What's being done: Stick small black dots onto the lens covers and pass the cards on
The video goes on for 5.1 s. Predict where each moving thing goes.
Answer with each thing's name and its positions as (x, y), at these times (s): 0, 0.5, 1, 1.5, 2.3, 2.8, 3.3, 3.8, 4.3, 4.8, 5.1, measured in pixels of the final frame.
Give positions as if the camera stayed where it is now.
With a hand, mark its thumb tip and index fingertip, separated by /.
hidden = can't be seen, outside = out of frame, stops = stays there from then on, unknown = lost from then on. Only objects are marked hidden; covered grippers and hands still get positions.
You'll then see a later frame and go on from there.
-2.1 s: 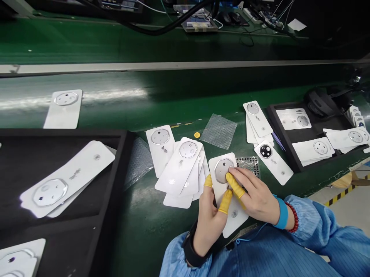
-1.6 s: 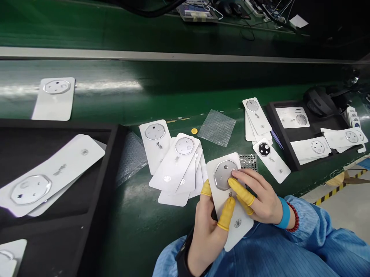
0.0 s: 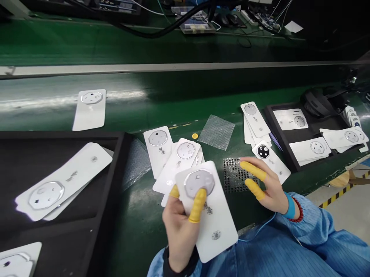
white phone back cover card: (207, 210) (213, 200) (228, 204) (228, 204) (236, 215) (236, 219) (241, 224) (237, 220) (240, 220) (239, 219) (237, 220)
clear sheet of black dots: (238, 175) (241, 172) (230, 176) (236, 172) (237, 165) stops
left hand: (205, 187)/(193, 176) (210, 183)/(208, 176) (228, 181)/(228, 191) (220, 180)/(217, 179) (231, 205)/(231, 203) (227, 204)/(228, 200) (231, 208)/(230, 199) (227, 207)/(227, 196) (227, 208)/(223, 201) (238, 207)/(234, 203) (241, 207)/(235, 200)
right hand: (245, 185)/(238, 168) (248, 181)/(241, 173) (231, 186)/(226, 188) (233, 176)/(230, 177) (230, 197)/(223, 197) (240, 200)/(223, 192) (235, 194)/(226, 192) (243, 214)/(235, 208) (239, 208)/(233, 205) (243, 208)/(235, 207) (243, 212)/(233, 206)

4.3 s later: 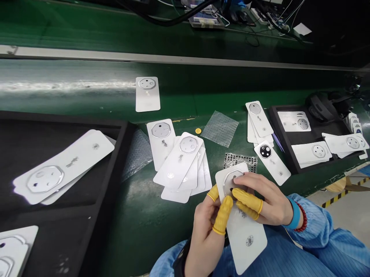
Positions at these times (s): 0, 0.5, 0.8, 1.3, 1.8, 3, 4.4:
left hand: (228, 203)/(224, 197) (240, 203)/(236, 198) (243, 203)/(238, 196) (234, 197)/(236, 190) (231, 193)/(232, 182) (224, 193)/(225, 199) (225, 209)/(223, 197)
right hand: (240, 204)/(235, 201) (245, 204)/(237, 202) (246, 208)/(235, 202) (246, 198)/(238, 185) (239, 186)/(236, 166) (232, 188)/(228, 191) (246, 207)/(234, 200)

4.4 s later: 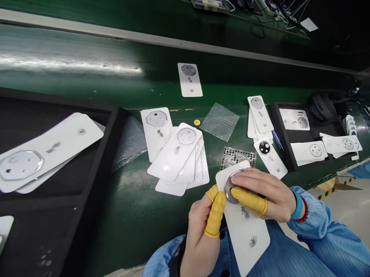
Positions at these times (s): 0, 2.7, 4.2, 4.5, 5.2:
white phone back cover card: (244, 215) (267, 144) hidden hidden hidden
white phone back cover card: (190, 80) (190, 80) (223, 84) (216, 101) (192, 168)
left hand: (224, 204)/(222, 192) (226, 159)/(217, 146) (210, 168)/(210, 157) (208, 165)/(209, 155) (195, 163)/(181, 147)
right hand: (247, 202)/(235, 195) (285, 136)/(284, 131) (219, 80)/(224, 80) unknown

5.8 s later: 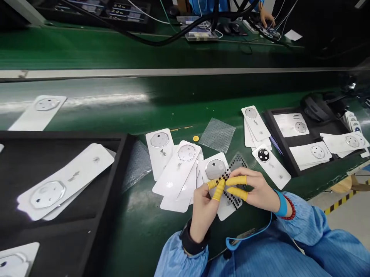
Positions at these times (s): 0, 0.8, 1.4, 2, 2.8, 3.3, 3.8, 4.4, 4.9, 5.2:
clear sheet of black dots: (232, 182) (231, 184) (236, 177) (239, 166) (239, 166) (239, 166) (239, 176) (235, 173) (232, 173) (238, 162)
white phone back cover card: (220, 185) (220, 185) (220, 185) (223, 192) (223, 206) (220, 209) (193, 201) (227, 200) stops
left hand: (227, 186)/(226, 184) (221, 180)/(225, 184) (228, 182)/(225, 178) (224, 194)/(215, 174) (226, 199)/(211, 175) (228, 194)/(214, 179) (194, 188)/(178, 178) (229, 182)/(231, 185) (222, 180)/(226, 185) (216, 178)/(213, 173)
right hand: (231, 189)/(226, 186) (227, 187)/(221, 186) (233, 181)/(228, 179) (226, 180)/(220, 180) (236, 198)/(226, 191) (244, 199)/(226, 187) (239, 186)/(237, 166) (240, 188)/(233, 181) (226, 187)/(225, 189) (236, 171)/(231, 170)

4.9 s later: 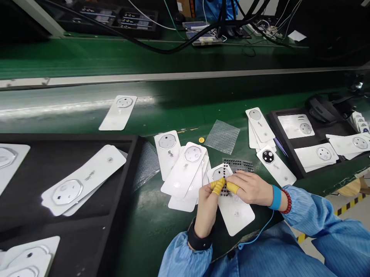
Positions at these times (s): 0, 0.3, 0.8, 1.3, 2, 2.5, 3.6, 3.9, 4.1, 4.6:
clear sheet of black dots: (237, 174) (242, 163) (228, 147) (223, 157) stops
white phone back cover card: (232, 200) (232, 200) (225, 193) (231, 202) (239, 217) (241, 218) (244, 219) stops
left hand: (228, 181)/(231, 186) (221, 178)/(218, 173) (222, 186)/(222, 185) (224, 201)/(226, 201) (238, 203)/(234, 199) (241, 206)/(238, 197) (243, 208)/(241, 201) (239, 209)/(238, 196) (241, 211)/(240, 200) (240, 211)/(240, 202)
right hand: (232, 187)/(230, 190) (240, 172)/(236, 171) (233, 170)/(230, 172) (229, 185)/(220, 188) (239, 195)/(226, 188) (241, 202)/(226, 192) (247, 209)/(230, 196) (250, 210)/(230, 199) stops

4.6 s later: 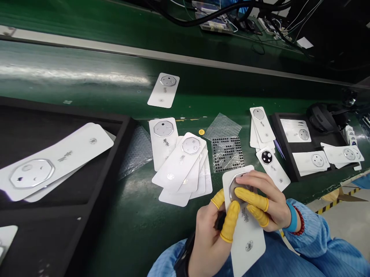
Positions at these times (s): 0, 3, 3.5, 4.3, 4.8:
clear sheet of black dots: (228, 154) (242, 163) (231, 187) (227, 186) (230, 181)
white phone back cover card: (164, 91) (179, 141) (223, 186) stops
left hand: (242, 211)/(246, 202) (192, 154)/(191, 147) (229, 183)/(225, 186) (218, 180)/(218, 182) (218, 173)/(218, 169)
right hand: (254, 211)/(236, 197) (248, 170)/(245, 164) (237, 193)/(231, 188) (227, 198)/(224, 202) (229, 190)/(221, 192)

